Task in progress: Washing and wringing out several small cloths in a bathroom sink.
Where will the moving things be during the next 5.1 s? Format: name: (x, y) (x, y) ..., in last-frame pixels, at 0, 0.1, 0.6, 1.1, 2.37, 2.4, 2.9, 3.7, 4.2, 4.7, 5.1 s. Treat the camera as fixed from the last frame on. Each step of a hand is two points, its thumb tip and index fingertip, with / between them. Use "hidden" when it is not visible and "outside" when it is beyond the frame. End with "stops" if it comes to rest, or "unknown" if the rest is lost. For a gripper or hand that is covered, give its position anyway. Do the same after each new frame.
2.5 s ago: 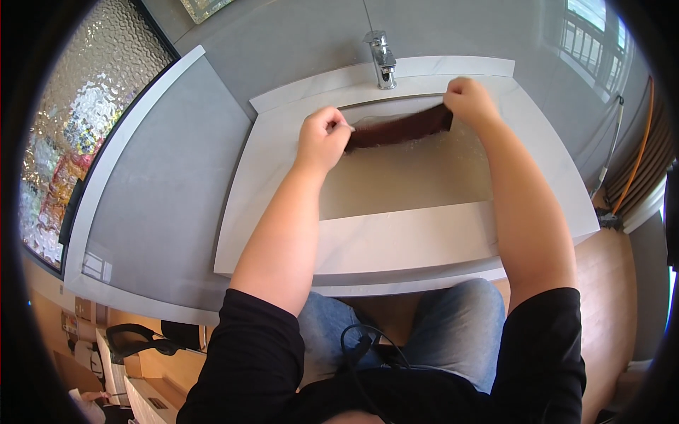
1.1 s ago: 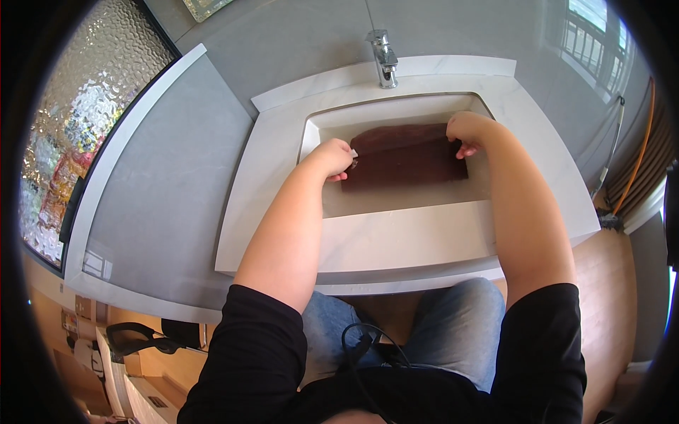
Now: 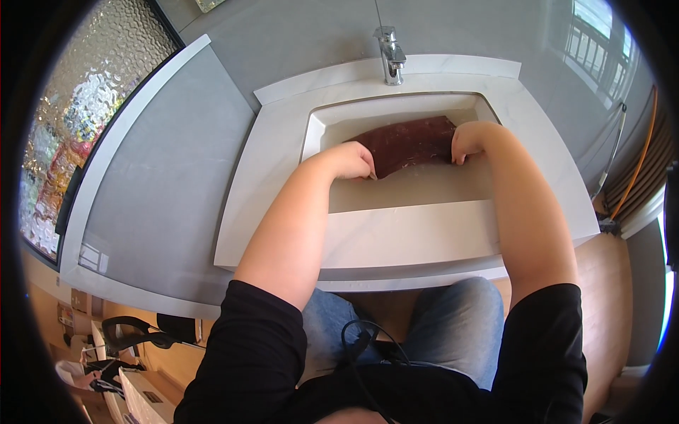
dark brown cloth: (406, 144) (402, 146) (408, 152) (406, 123) (405, 152) (406, 152) (408, 149) (409, 141) (401, 148) (407, 156) (409, 154)
left hand: (364, 173)/(369, 176) (360, 181)/(366, 182) (355, 171)/(349, 175) (347, 100)/(343, 95) (355, 195)/(357, 193) (354, 195)/(356, 194) (350, 137)/(354, 137) (370, 152)/(370, 155) (364, 191)/(369, 183) (366, 184)/(361, 186) (370, 150)/(360, 157)
right hand: (465, 161)/(458, 161) (464, 165)/(456, 162) (462, 154)/(462, 153) (468, 71)/(462, 72) (466, 178)/(468, 177) (466, 179)/(468, 179) (452, 105)/(450, 107) (445, 119)/(446, 122) (467, 167)/(465, 165) (468, 166)/(469, 163) (459, 138)/(462, 137)

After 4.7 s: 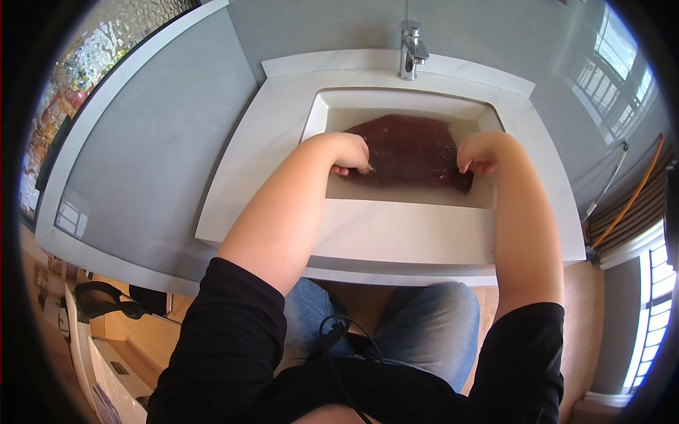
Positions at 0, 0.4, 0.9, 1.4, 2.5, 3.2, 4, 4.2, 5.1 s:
dark brown cloth: (408, 153) (410, 151) (410, 157) (411, 157) (409, 167) (411, 147) (416, 130) (414, 136) (411, 152)
left hand: (363, 174)/(357, 175) (372, 140)/(360, 145) (372, 129)/(361, 136) (363, 163)/(361, 160) (367, 184)/(359, 183) (361, 114)/(360, 115) (377, 127)/(368, 130) (377, 156)/(371, 157) (363, 186)/(360, 184)
right hand: (467, 173)/(468, 170) (463, 144)/(465, 143) (460, 138)/(462, 136) (463, 165)/(462, 162) (470, 181)/(471, 176) (464, 110)/(463, 110) (466, 108)/(469, 113) (460, 135)/(463, 137) (467, 181)/(469, 181)

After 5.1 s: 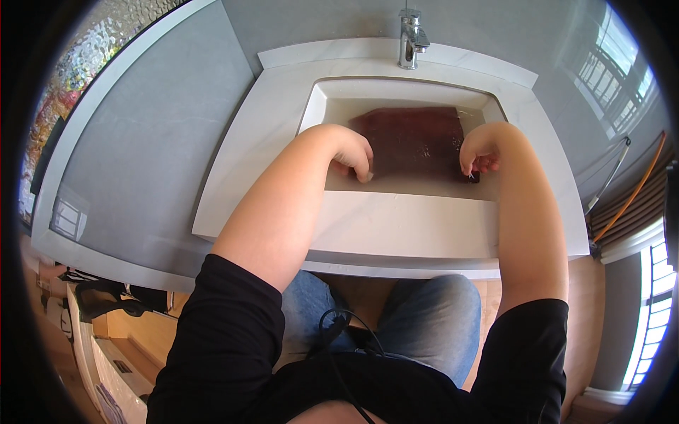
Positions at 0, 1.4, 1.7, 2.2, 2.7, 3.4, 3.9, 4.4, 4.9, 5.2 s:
dark brown cloth: (412, 143) (415, 134) (410, 136) (410, 153) (407, 131) (410, 146) (405, 156) (410, 137) (410, 109) (413, 122)
left hand: (363, 177)/(360, 175) (379, 137)/(374, 140) (373, 167)/(365, 169) (365, 182)/(360, 182) (365, 132)/(361, 135) (360, 169)/(357, 169) (360, 146)/(354, 149) (364, 84)/(359, 83) (364, 88)/(361, 88) (371, 126)/(367, 129)
right hand: (470, 173)/(471, 173) (460, 134)/(459, 132) (467, 164)/(467, 161) (472, 182)/(480, 176) (462, 129)/(466, 128) (474, 171)/(473, 169) (465, 146)/(468, 146) (471, 92)/(470, 94) (479, 82)/(476, 87) (462, 124)/(465, 126)

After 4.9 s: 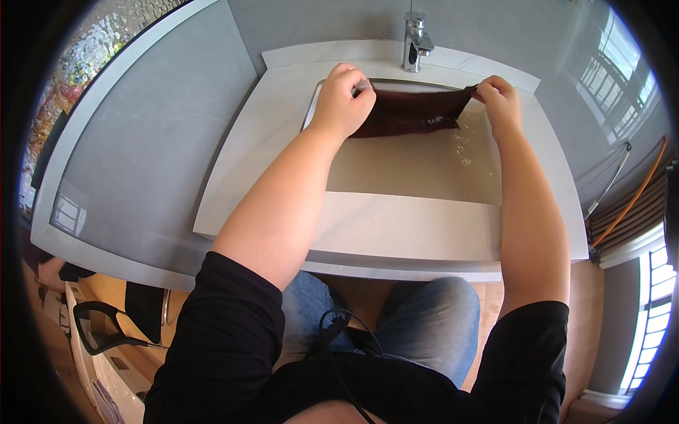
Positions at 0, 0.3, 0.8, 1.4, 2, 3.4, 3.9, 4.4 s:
dark brown cloth: (413, 111) (415, 124) (412, 139) (412, 143) (415, 131) (418, 137) (413, 126) (425, 124)
left hand: (367, 89)/(365, 89) (373, 127)/(369, 131) (365, 179)/(358, 178) (374, 111)/(368, 118) (382, 105)/(371, 107) (380, 122)/(364, 121) (369, 94)/(357, 92) (370, 93)/(364, 101)
right hand: (481, 86)/(479, 90) (464, 127)/(466, 129) (473, 177)/(473, 174) (469, 114)/(468, 118) (477, 93)/(474, 96) (472, 112)/(474, 119) (471, 93)/(467, 94) (476, 85)/(475, 91)

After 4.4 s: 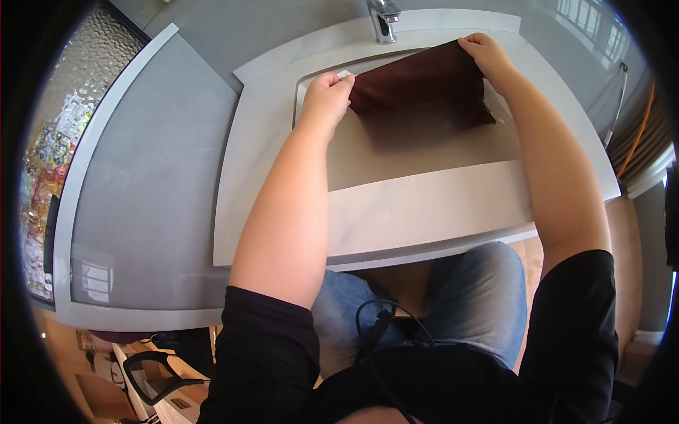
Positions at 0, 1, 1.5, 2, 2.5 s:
dark brown cloth: (419, 93) (410, 87) (413, 95) (407, 99) (403, 115)
left hand: (353, 77)/(350, 87) (335, 60)/(341, 70) (359, 62)/(338, 74) (339, 63)/(346, 71) (378, 81)/(385, 77)
right hand: (458, 39)/(460, 46) (462, 32)/(455, 38) (443, 26)/(450, 35) (454, 34)/(447, 45) (414, 63)/(404, 75)

